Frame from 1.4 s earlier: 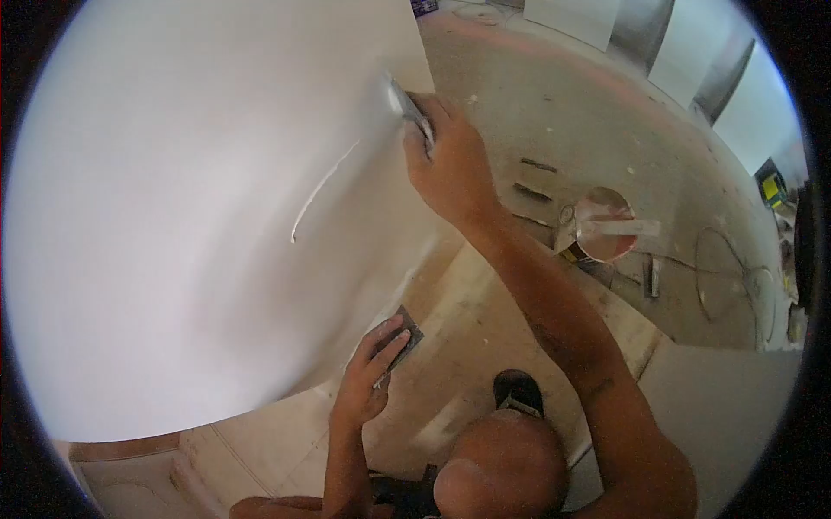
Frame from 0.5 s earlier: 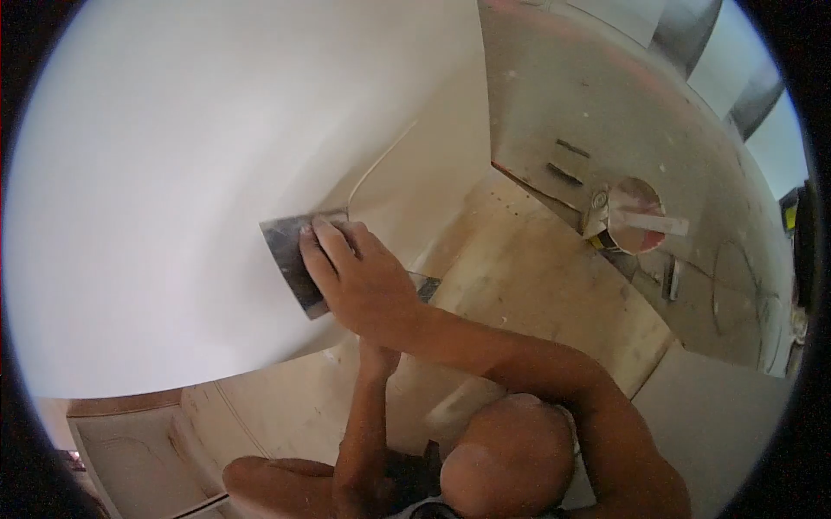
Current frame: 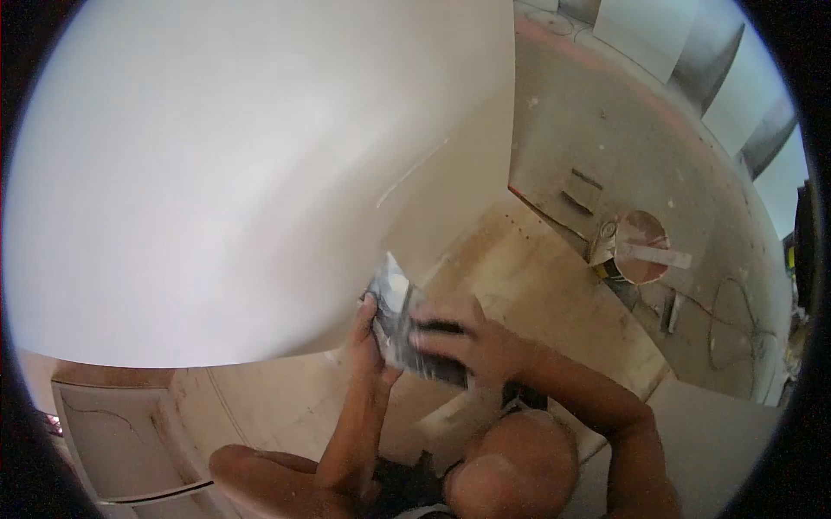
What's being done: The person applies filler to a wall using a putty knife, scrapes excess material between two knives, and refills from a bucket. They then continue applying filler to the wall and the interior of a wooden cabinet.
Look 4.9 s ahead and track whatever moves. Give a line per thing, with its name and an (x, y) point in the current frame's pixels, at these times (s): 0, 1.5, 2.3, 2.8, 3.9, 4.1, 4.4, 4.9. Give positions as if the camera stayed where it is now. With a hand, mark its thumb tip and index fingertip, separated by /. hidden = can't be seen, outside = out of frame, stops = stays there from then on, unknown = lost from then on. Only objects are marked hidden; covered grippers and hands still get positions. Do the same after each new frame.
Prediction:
metal putty scraper blade: (439, 353) (522, 116) (365, 233) (435, 349) (523, 129) (520, 142) (512, 142) (399, 241)
putty-crusted metal scraper blade: (392, 309) (435, 326) (392, 339) (399, 326) (451, 322) (450, 328) (442, 322) (411, 329)
left hand: (369, 297)/(392, 286) (413, 348)/(447, 325) (388, 330)/(398, 312) (370, 310)/(403, 297) (427, 344)/(466, 323) (428, 345)/(464, 329) (425, 343)/(454, 320) (412, 335)/(417, 313)
right hand: (436, 364)/(411, 344) (521, 133)/(524, 103) (373, 254)/(368, 203) (428, 356)/(404, 329) (517, 135)/(527, 117) (518, 153)/(524, 133) (508, 150)/(518, 128) (401, 269)/(403, 216)

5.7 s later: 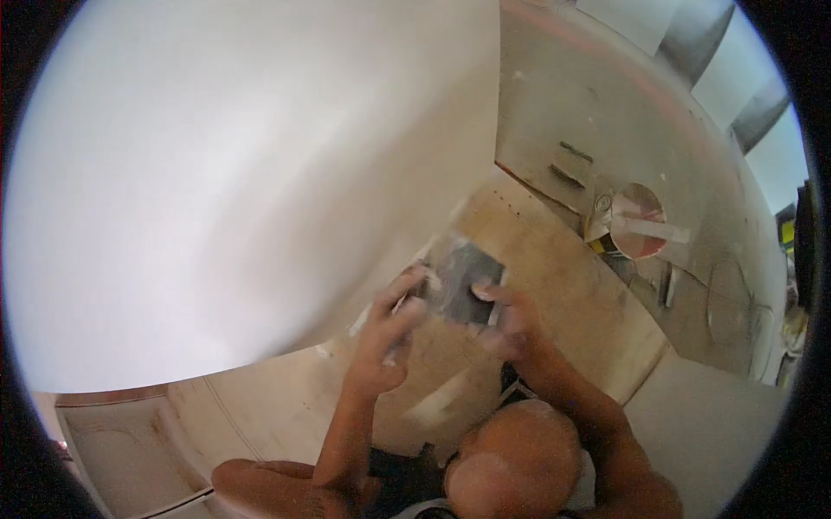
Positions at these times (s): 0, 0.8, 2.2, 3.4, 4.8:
metal putty scraper blade: (466, 282) (493, 121) (428, 358) (404, 302) (615, 227)
putty-crusted metal scraper blade: (415, 296) (418, 328) (394, 327) (340, 402) (513, 280)
left hand: (423, 326)/(424, 294) (399, 351)/(433, 319) (366, 311)/(390, 298) (310, 400)/(320, 382) (476, 267)/(492, 264)
right hand: (477, 296)/(464, 270) (488, 132)/(495, 112) (425, 372)/(402, 347) (407, 318)/(390, 287) (601, 262)/(611, 242)

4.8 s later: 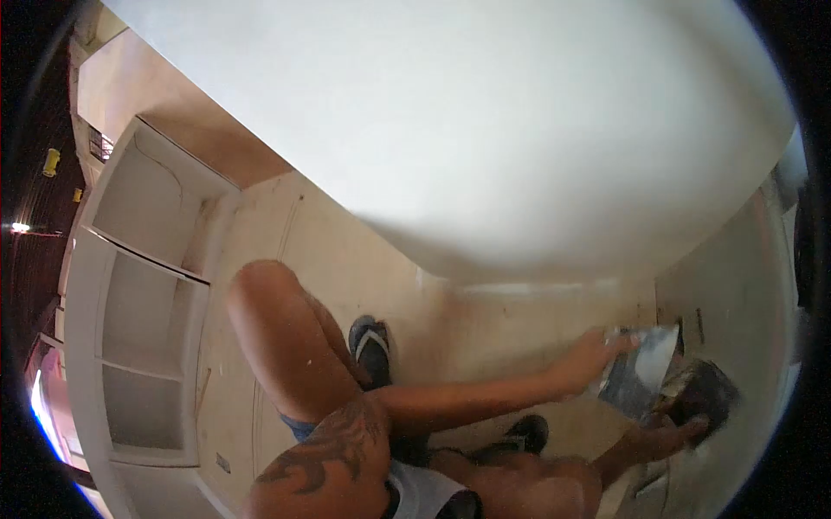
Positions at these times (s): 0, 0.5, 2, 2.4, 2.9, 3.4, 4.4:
metal putty scraper blade: (701, 397) (646, 404) hidden hidden hidden hidden (621, 486)
putty-crusted metal scraper blade: (640, 368) (631, 365) (407, 377) (394, 383) (404, 379) (404, 381) (578, 489)
left hand: (635, 337)/(634, 346) (613, 365)/(620, 345) (316, 417)/(321, 405) (315, 390)/(322, 373) (316, 350)/(329, 327) (312, 356)/(325, 342) (588, 377)/(598, 363)
right hand: (677, 411)/(688, 406) (638, 415)/(638, 402) (424, 361)/(412, 355) (406, 366)/(397, 357) (418, 362)/(412, 352) (419, 365)/(410, 357) (610, 497)/(612, 479)

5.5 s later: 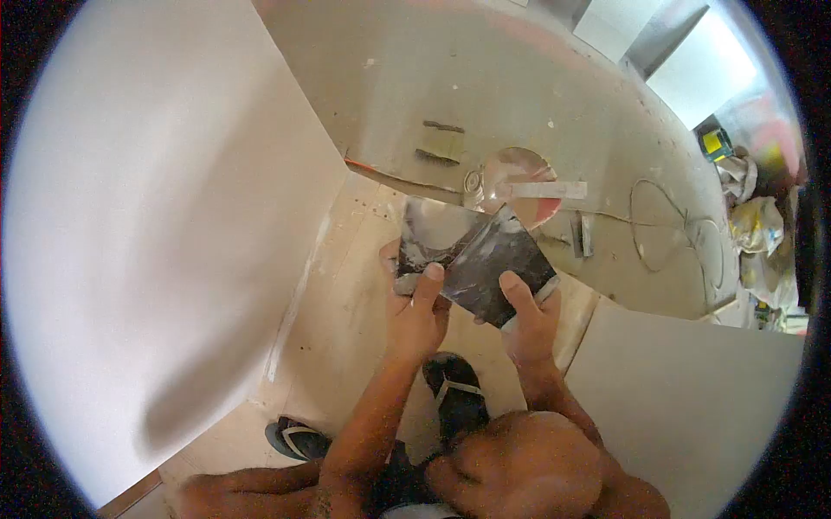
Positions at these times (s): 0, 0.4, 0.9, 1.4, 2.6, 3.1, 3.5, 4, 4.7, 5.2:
metal putty scraper blade: (501, 267) (510, 258) (509, 252) (539, 236) (564, 248) (546, 213) (531, 188) (525, 190) (573, 176) (564, 199)
putty-crusted metal scraper blade: (435, 244) (450, 247) (436, 264) (494, 247) (403, 269) (412, 283) (428, 261) (450, 219) (488, 203) (513, 235)
left hand: (437, 263)/(413, 234) (456, 274)/(446, 235) (447, 275)/(456, 254) (479, 225)/(489, 210) (387, 271)/(391, 265) (393, 279)/(400, 271) (407, 252)/(419, 245) (433, 204)/(440, 199) (467, 187)/(477, 186) (479, 207)/(509, 200)
right hand: (507, 277)/(503, 257) (514, 263)/(506, 253) (504, 260)/(494, 242) (527, 244)/(532, 213) (576, 241)/(573, 234) (490, 196)/(492, 190) (544, 200)/(548, 193) (533, 209)/(530, 190) (581, 191)/(579, 171) (562, 223)/(560, 201)

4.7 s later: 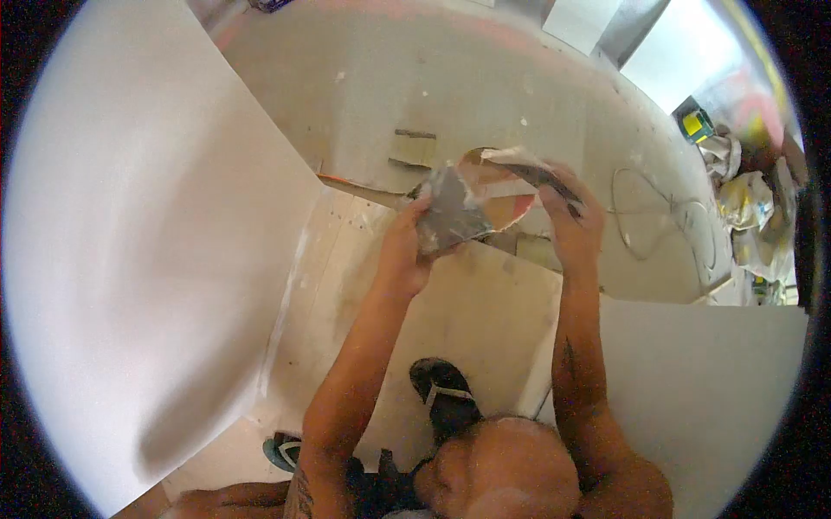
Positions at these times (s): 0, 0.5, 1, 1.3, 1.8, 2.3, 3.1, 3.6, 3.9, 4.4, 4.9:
metal putty scraper blade: (532, 174) (523, 199) (451, 283) (363, 205) (299, 146) (291, 144) (271, 172) (222, 316) (255, 346) (342, 264) (354, 226)
putty-crusted metal scraper blade: (451, 210) (466, 242) (379, 290) (325, 335) (320, 370) (321, 374) (322, 378) (311, 391) (293, 384) (258, 328) (313, 329)
left hand: (426, 197)/(439, 194) (426, 217)/(461, 206) (383, 327)/(416, 293) (331, 363)/(350, 334) (325, 383)/(317, 360) (324, 387)/(317, 366) (325, 390)/(318, 369) (294, 394)/(295, 376) (273, 385)/(278, 367) (247, 344)/(245, 316) (295, 363)/(324, 329)
right hand: (542, 188)/(539, 168) (523, 224)/(518, 201) (471, 262)/(436, 256) (372, 217)/(366, 203) (304, 159)/(301, 136) (296, 156)/(291, 133) (285, 196)/(276, 154) (238, 334)/(211, 306) (274, 362)/(243, 340) (345, 279)/(338, 258) (364, 230)/(354, 225)

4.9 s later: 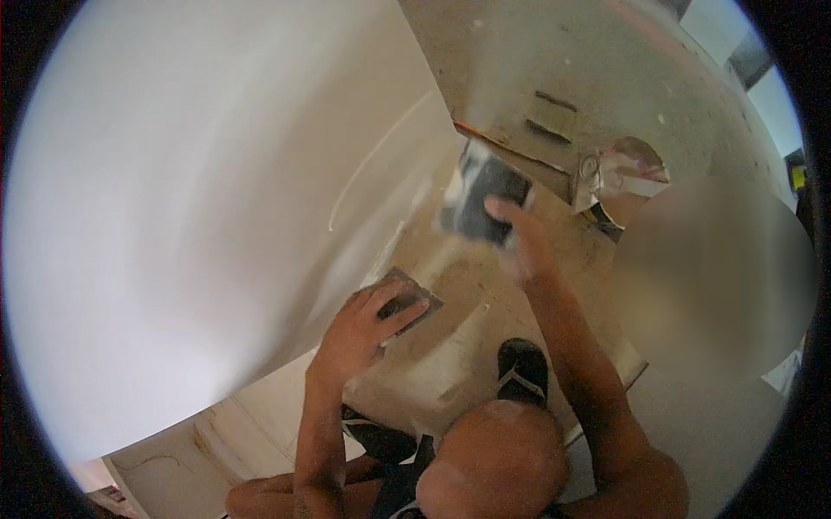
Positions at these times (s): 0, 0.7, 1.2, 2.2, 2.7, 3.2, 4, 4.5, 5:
metal putty scraper blade: (484, 195) (448, 125) (396, 163) (398, 297) (438, 270) (457, 124) (421, 162) (361, 256) (414, 281)
putty-crusted metal scraper blade: (408, 302) (399, 327) (374, 336) (370, 319) (391, 275) (397, 330) (372, 343) (354, 344) (395, 311)
left hand: (377, 334)/(422, 306) (387, 350)/(412, 322) (379, 350)/(386, 326) (336, 310)/(354, 295) (385, 316)/(411, 284) (382, 358)/(413, 324) (379, 358)/(378, 331) (347, 359)/(344, 332) (362, 303)/(381, 290)
right hand: (497, 203)/(483, 192) (444, 132)/(443, 107) (405, 182)/(402, 143) (413, 321)/(380, 296) (453, 285)/(441, 275) (455, 132)/(458, 117) (422, 178)/(424, 145) (372, 278)/(359, 242) (423, 298)/(400, 278)

